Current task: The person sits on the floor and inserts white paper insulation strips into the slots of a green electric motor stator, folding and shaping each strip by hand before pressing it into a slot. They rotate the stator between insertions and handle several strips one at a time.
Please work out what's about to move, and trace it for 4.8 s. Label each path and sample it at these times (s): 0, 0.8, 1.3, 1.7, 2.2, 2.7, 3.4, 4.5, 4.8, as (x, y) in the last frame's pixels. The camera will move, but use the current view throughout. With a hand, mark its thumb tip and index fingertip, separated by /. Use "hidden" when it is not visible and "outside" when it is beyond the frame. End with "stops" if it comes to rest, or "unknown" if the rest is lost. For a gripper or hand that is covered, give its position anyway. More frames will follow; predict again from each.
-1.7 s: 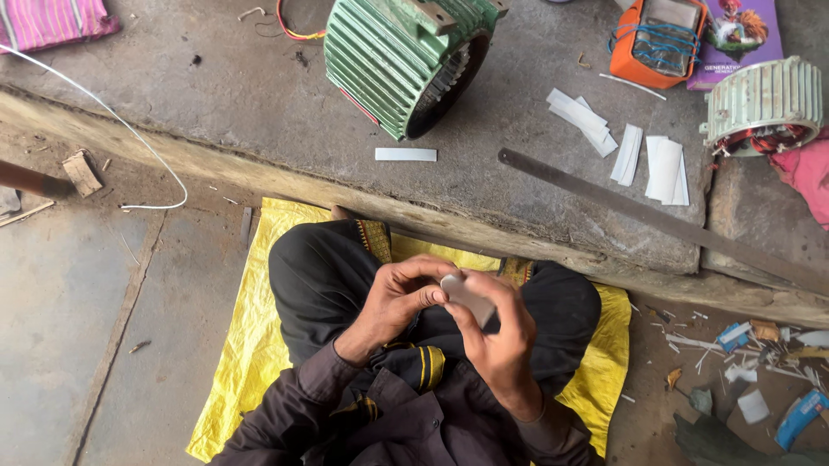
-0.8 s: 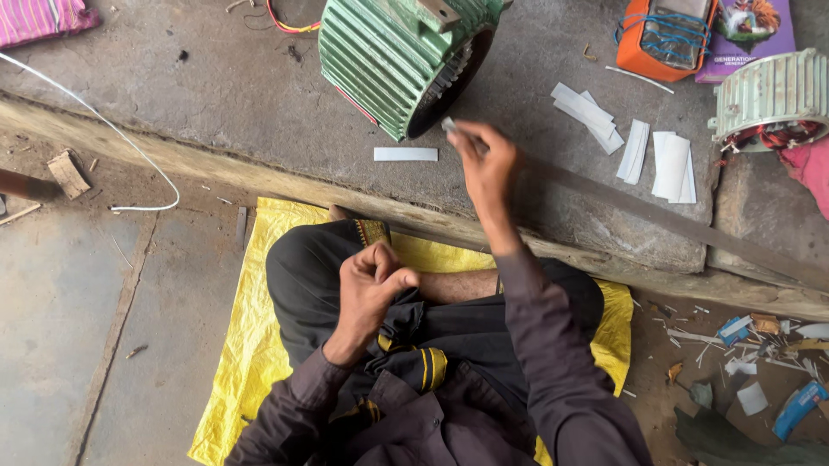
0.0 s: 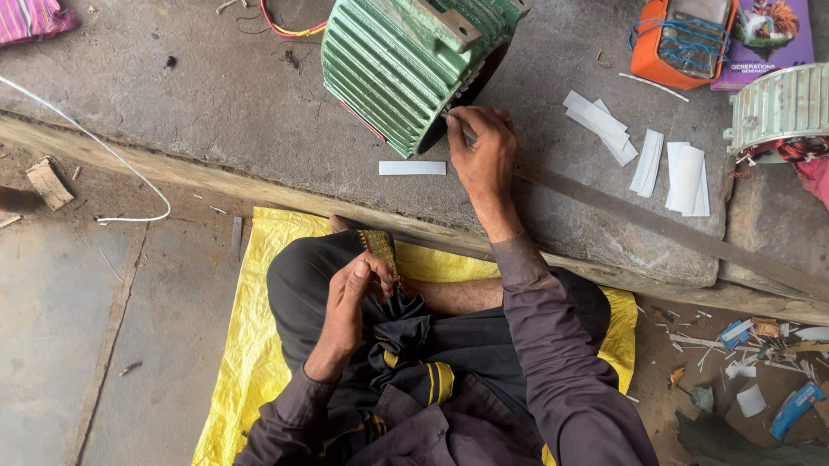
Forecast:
left hand: (360, 263)/(386, 281) (360, 267)/(384, 288) (378, 272)/(377, 283) (372, 283)/(362, 300) (304, 229)/(339, 246) (308, 13)/(331, 33) (349, 53)/(366, 43) (357, 35)/(367, 45) (353, 40)/(362, 32)
right hand: (450, 117)/(451, 117) (443, 116)/(460, 85) (486, 167)/(525, 194) (456, 140)/(469, 127) (454, 140)/(469, 124) (452, 124)/(455, 119) (449, 154)/(455, 123) (445, 157)/(442, 117) (451, 151)/(449, 116)

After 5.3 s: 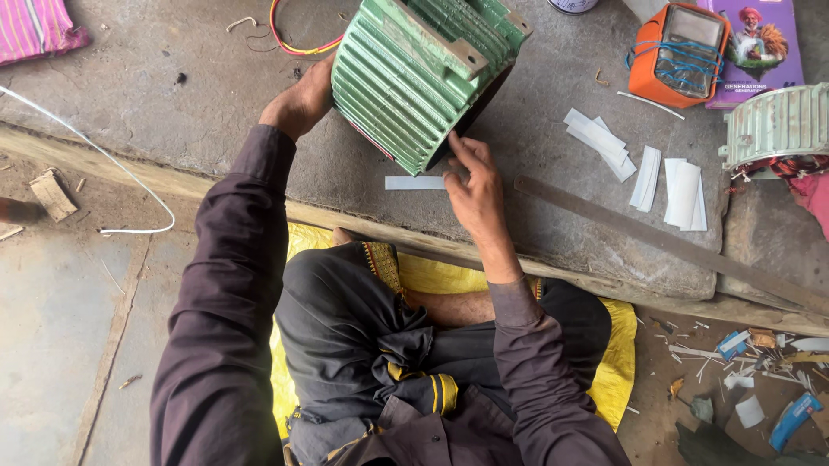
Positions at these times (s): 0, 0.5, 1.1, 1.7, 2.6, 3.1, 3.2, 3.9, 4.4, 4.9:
green finned motor stator: (426, 80) (427, 71) (474, 64) (481, 61) (476, 61) (448, 71) (407, 69) (423, 71) stops
white paper insulation strip: (417, 183) (417, 183) (417, 183) (417, 183) (417, 183) (417, 183) (418, 192) (426, 264) (452, 298) (440, 319)
left hand: (358, 53)/(366, 33) (357, 85)/(373, 67) (420, 163)/(399, 129) (414, 154)/(395, 121) (415, 155)/(400, 118) (381, 141)/(328, 98) (427, 155)/(337, 75) (387, 217)/(401, 201) (433, 243)/(457, 224) (415, 252)/(439, 225)
right hand: (448, 172)/(447, 129) (466, 135)/(453, 121) (507, 73)/(502, 61) (514, 88)/(510, 84) (511, 81)/(509, 78) (494, 139)/(512, 108) (477, 166)/(495, 149) (451, 274)/(452, 264) (459, 316)/(464, 297) (444, 332)/(445, 309)

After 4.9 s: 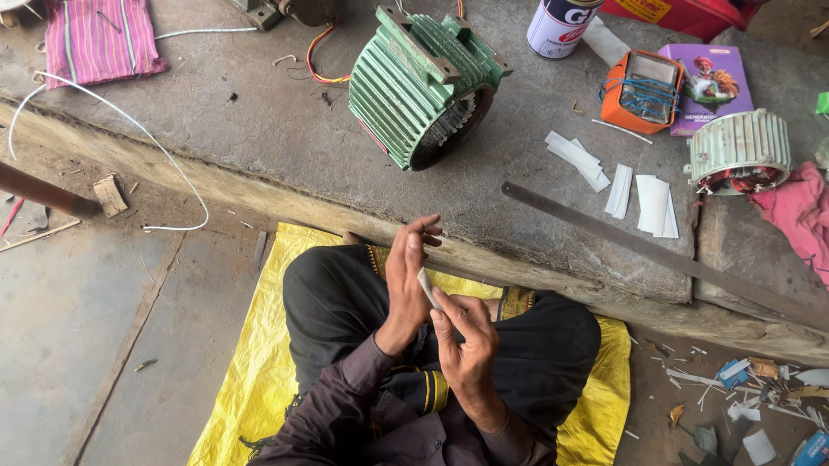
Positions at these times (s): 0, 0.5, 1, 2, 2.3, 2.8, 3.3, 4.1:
white paper insulation strip: (430, 290) (433, 312) (442, 325) (474, 298) (486, 305) (465, 280) (468, 301) (467, 301)
left hand: (411, 235)/(434, 218) (418, 240)/(440, 221) (405, 235)/(433, 219) (467, 326)/(471, 325) (479, 325)/(478, 319) (463, 301)/(464, 300) (457, 278)/(470, 268) (456, 286)/(483, 258)
right hand: (435, 312)/(437, 290) (430, 323)/(432, 283) (440, 334)/(433, 302) (525, 272)/(535, 241) (490, 281)/(504, 244) (475, 310)/(504, 267) (456, 326)/(462, 312) (450, 333)/(457, 309)

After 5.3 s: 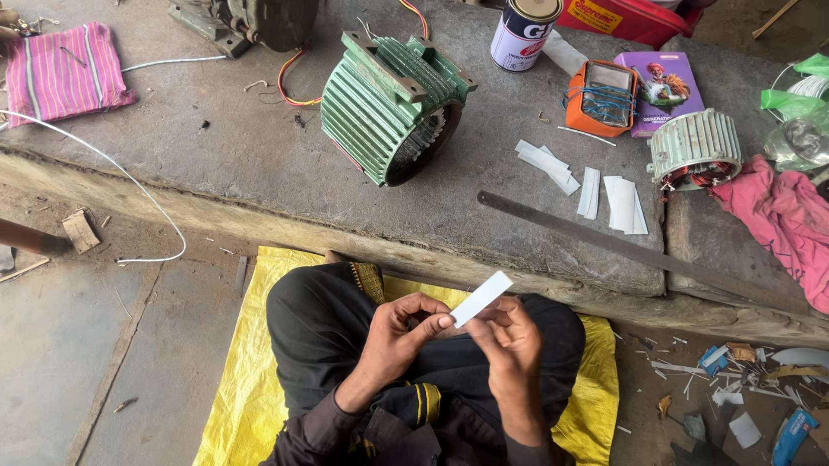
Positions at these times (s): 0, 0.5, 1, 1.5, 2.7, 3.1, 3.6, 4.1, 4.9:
white paper insulation strip: (481, 299) (472, 303) (477, 288) (466, 318) (458, 350) (454, 339) (440, 339) (450, 334) (453, 320)
left hand: (444, 322)/(448, 316) (462, 325)/(472, 328) (455, 310)/(457, 309) (451, 317)/(444, 283) (452, 330)/(463, 323) (444, 319)/(454, 311) (437, 312)/(443, 306) (432, 314)/(442, 306) (432, 313)/(437, 301)
right hand: (472, 320)/(479, 300) (480, 300)/(488, 276) (487, 316)/(490, 292) (459, 327)/(460, 309) (467, 390)/(450, 325) (451, 361)/(447, 316) (433, 375)/(443, 311) (450, 383)/(433, 312) (433, 322)/(444, 302)

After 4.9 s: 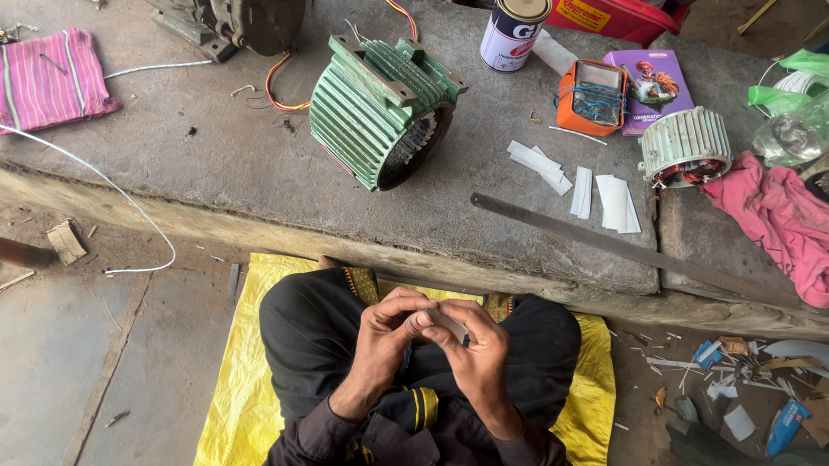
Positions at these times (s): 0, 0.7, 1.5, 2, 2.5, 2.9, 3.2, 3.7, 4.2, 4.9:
white paper insulation strip: (448, 325) (428, 296) (429, 159) (434, 163) (433, 168) (439, 176) (408, 244) (414, 267) (414, 270) (411, 276)
left hand: (427, 318)/(432, 306) (418, 303)/(421, 288) (389, 276)/(390, 265) (392, 279)/(392, 269) (392, 281)/(393, 271) (392, 278)/(393, 268) (393, 261)/(398, 247) (406, 268)/(416, 261) (403, 275)/(412, 259) (406, 280)/(408, 270)
right hand: (429, 327)/(439, 306) (429, 301)/(430, 294) (415, 150)/(419, 145) (422, 151)/(424, 148) (424, 160)/(426, 144) (430, 176)/(433, 160) (410, 253)/(407, 242) (410, 280)/(411, 267) (413, 280)/(414, 265) (408, 287)/(408, 279)

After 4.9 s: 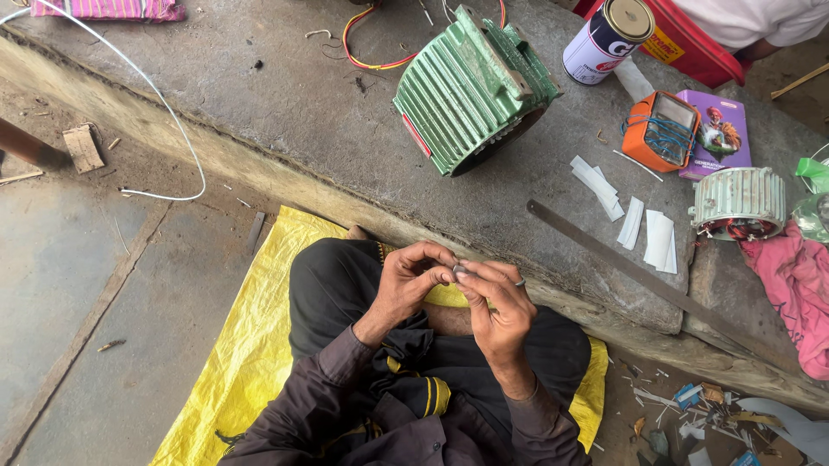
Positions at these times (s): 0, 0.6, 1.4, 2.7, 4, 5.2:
white paper insulation strip: (460, 269) (464, 280) (472, 291) (499, 155) (498, 161) (503, 162)
left hand: (450, 272)/(453, 262) (461, 291)/(459, 284) (465, 296)/(472, 284) (438, 250)/(436, 242) (439, 253)/(440, 247) (440, 256)/(441, 249)
right hand: (459, 281)/(462, 273) (460, 298)/(464, 287) (471, 297)/(482, 287) (490, 145)/(493, 139) (491, 148)/(505, 131) (488, 144)/(509, 127)

